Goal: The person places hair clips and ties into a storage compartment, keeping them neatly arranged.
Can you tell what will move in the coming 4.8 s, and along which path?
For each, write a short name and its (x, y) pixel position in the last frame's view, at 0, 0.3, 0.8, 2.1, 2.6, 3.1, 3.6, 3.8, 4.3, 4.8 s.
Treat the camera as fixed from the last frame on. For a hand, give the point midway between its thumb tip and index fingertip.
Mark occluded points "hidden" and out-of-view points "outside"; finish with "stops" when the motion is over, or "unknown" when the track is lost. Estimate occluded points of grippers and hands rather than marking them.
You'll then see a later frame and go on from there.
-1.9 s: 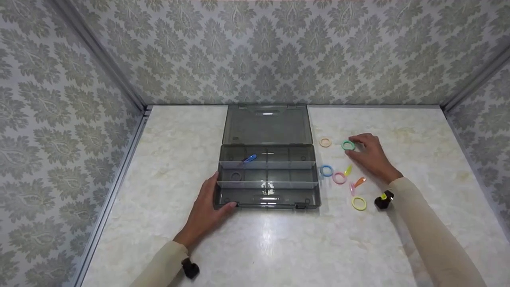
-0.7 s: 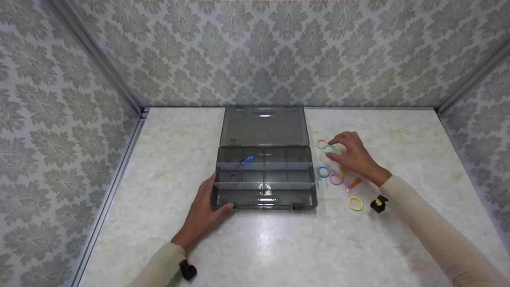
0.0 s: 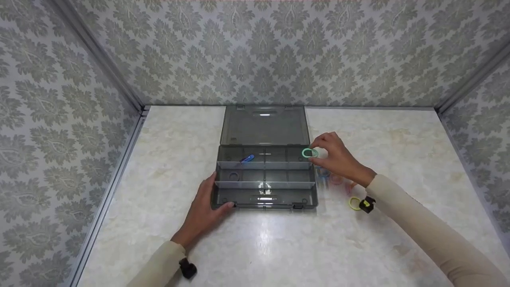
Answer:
green hair tie: (308, 153) (299, 157) (280, 165) (255, 173) (248, 175) stops
right hand: (304, 155) (293, 157) (274, 165) (249, 174) (242, 175) (240, 175) (255, 168) (264, 166) (287, 167) (312, 169)

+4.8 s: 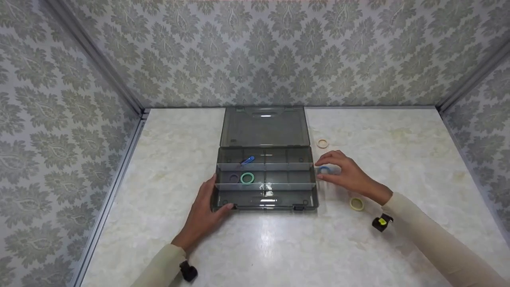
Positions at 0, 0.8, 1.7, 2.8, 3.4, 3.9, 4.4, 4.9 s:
pink hair tie: (337, 177) (337, 177) (337, 177) (315, 170) (295, 170) (277, 174) (266, 176) (262, 177)
right hand: (312, 170) (331, 175) (331, 176) (312, 171) (290, 172) (272, 175) (262, 177) (256, 179)

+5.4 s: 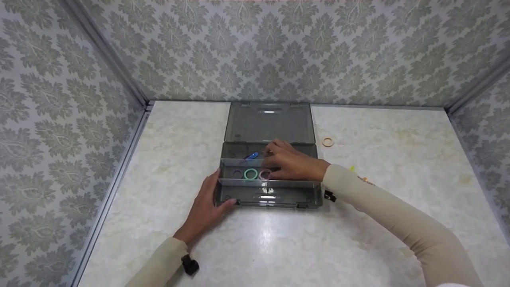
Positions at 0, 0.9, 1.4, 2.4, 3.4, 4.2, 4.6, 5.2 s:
peach hair tie: (328, 142) (328, 142) (328, 142) (328, 142) (329, 138) (311, 155) (301, 162) (289, 171)
right hand: (261, 172) (301, 146) (325, 138) (326, 142) (324, 140) (305, 156) (296, 163) (285, 172)

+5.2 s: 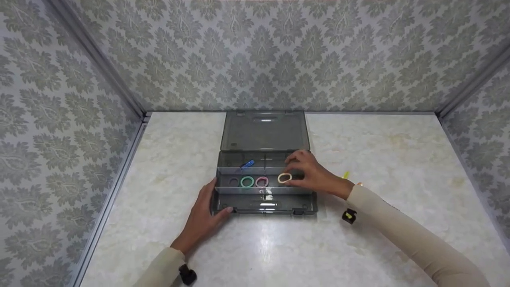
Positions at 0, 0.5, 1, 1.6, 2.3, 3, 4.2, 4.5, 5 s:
peach hair tie: (284, 178) (278, 182) (275, 182) stops
blue hair tie: (324, 176) (324, 176) (324, 176) (324, 176) (324, 176) (324, 176) (325, 174) (331, 161) (319, 168)
right hand: (281, 179) (274, 182) (271, 182) (276, 177) (306, 161) (321, 172) (321, 174) (326, 163) (315, 170)

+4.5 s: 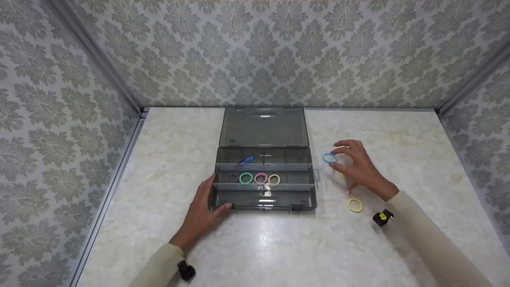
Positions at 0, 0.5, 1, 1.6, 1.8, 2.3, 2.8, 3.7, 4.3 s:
blue hair tie: (330, 158) (318, 165) (305, 170) (293, 174) (290, 175) (286, 177) (280, 177) stops
right hand: (325, 159) (314, 166) (301, 172) (289, 176) (286, 176) (281, 176) (275, 177) (297, 167) (320, 181)

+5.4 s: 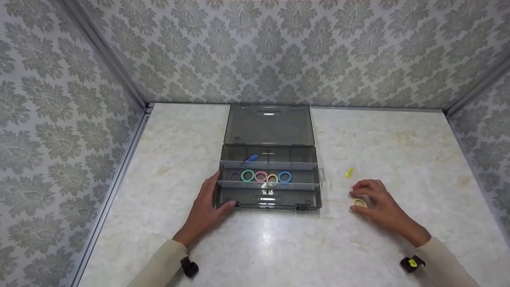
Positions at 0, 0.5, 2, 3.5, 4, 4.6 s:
yellow hair tie: (359, 205) (360, 205) (349, 186) (308, 171) (302, 175) (300, 177)
right hand: (345, 201) (349, 204) (344, 187) (303, 172) (298, 176) (295, 175)

